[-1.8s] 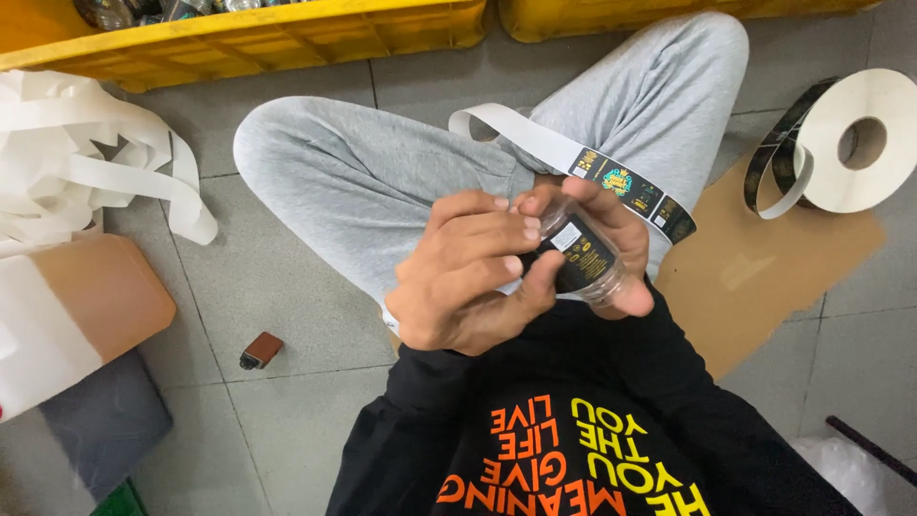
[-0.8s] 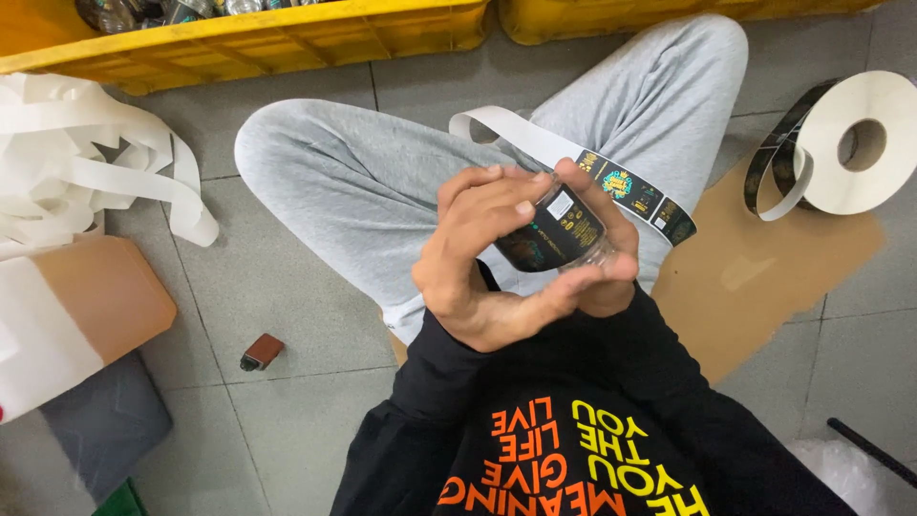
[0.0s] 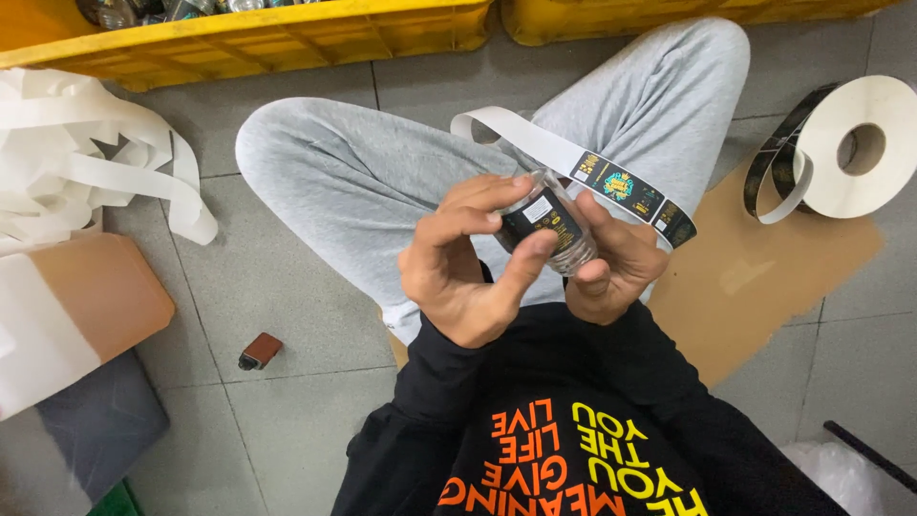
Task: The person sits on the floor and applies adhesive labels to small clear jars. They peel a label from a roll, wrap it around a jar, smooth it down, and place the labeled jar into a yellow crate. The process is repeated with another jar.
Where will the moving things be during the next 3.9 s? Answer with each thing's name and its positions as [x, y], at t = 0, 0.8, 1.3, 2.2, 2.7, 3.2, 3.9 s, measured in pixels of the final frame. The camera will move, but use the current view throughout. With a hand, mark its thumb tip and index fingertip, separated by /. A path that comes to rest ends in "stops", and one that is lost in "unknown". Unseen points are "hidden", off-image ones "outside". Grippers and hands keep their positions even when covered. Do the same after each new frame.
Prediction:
left hand: [554, 245]/[494, 223] [514, 200]/[480, 228] [574, 245]/[501, 218] [581, 245]/[506, 203] [533, 210]/[499, 214] [577, 236]/[511, 195] [565, 240]/[508, 187]
right hand: [586, 277]/[583, 209] [591, 247]/[588, 189] [604, 258]/[602, 208] [600, 257]/[594, 211] [608, 255]/[594, 208] [616, 251]/[592, 210] [632, 241]/[595, 199]

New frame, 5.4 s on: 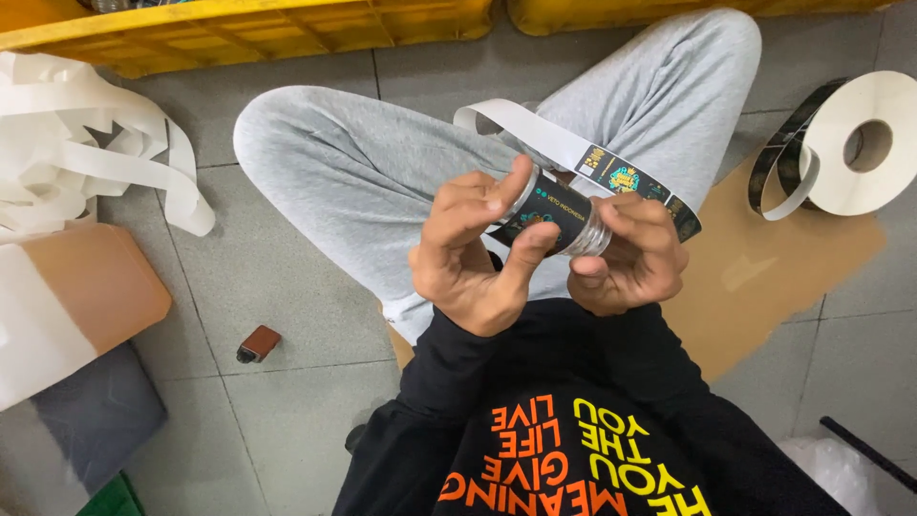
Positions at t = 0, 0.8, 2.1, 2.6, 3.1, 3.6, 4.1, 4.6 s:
small clear jar with black label: [553, 215] [556, 216] [562, 207] [561, 204] [568, 202] [554, 193] stops
left hand: [560, 233]/[501, 204] [581, 247]/[495, 193] [541, 213]/[520, 186] [584, 233]/[518, 171] [541, 198]/[529, 172] [558, 210]/[513, 156] [546, 202]/[508, 146] [566, 216]/[516, 150]
right hand: [579, 265]/[606, 210] [590, 265]/[614, 212] [601, 261]/[612, 218] [608, 256]/[611, 214] [619, 237]/[614, 207] [603, 229]/[599, 194] [613, 214]/[595, 181] [615, 227]/[602, 193]

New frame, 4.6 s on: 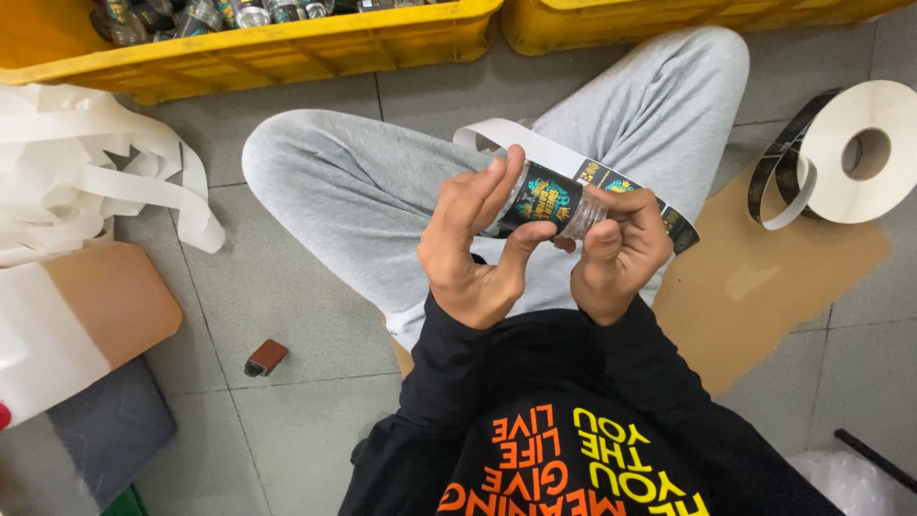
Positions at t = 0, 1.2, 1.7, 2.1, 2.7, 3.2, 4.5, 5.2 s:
left hand: [557, 224]/[506, 162] [541, 206]/[508, 162] [584, 230]/[510, 159] [534, 207]/[509, 169] [572, 229]/[523, 170] [565, 242]/[527, 166] [555, 217]/[533, 166] [567, 225]/[525, 161]
right hand: [604, 234]/[593, 202] [612, 217]/[589, 203] [577, 222]/[601, 198] [600, 228]/[598, 216] [607, 215]/[599, 212] [608, 213]/[594, 215] [614, 191]/[589, 215] [617, 187]/[585, 217]

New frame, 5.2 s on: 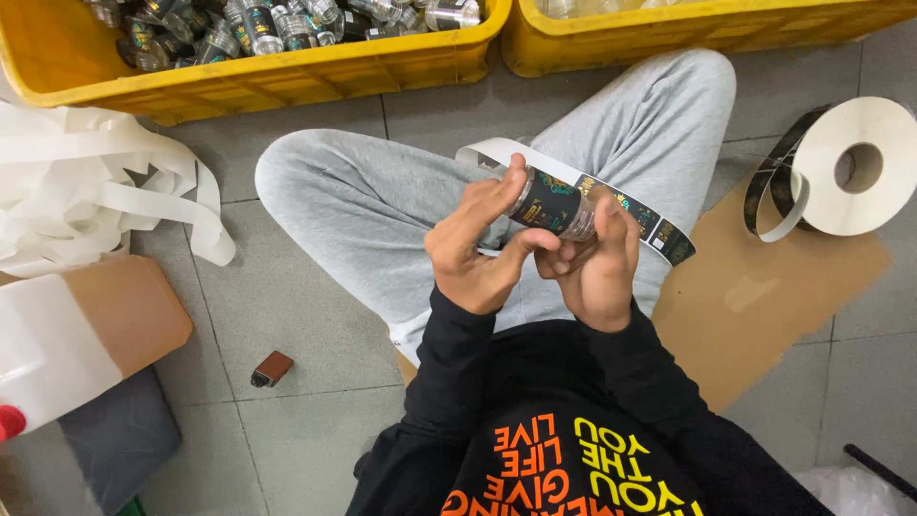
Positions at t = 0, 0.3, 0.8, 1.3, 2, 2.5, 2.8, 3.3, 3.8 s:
small clear jar with black label: [553, 204] [553, 204] [550, 199] [542, 199] [545, 195] [538, 195] [543, 195] [529, 203] [529, 212]
left hand: [563, 234]/[521, 174] [536, 218]/[526, 177] [553, 223]/[523, 174] [540, 234]/[518, 170] [513, 236]/[515, 198] [522, 214]/[499, 212] [527, 230]/[508, 210] [520, 219]/[486, 223] [517, 234]/[506, 197]
right hand: [611, 198]/[581, 228] [615, 193]/[583, 225] [608, 194]/[578, 224] [592, 201]/[571, 217] [564, 223]/[597, 184] [550, 227]/[572, 187] [564, 210]/[576, 168] [541, 228]/[564, 184] [555, 237]/[567, 192]

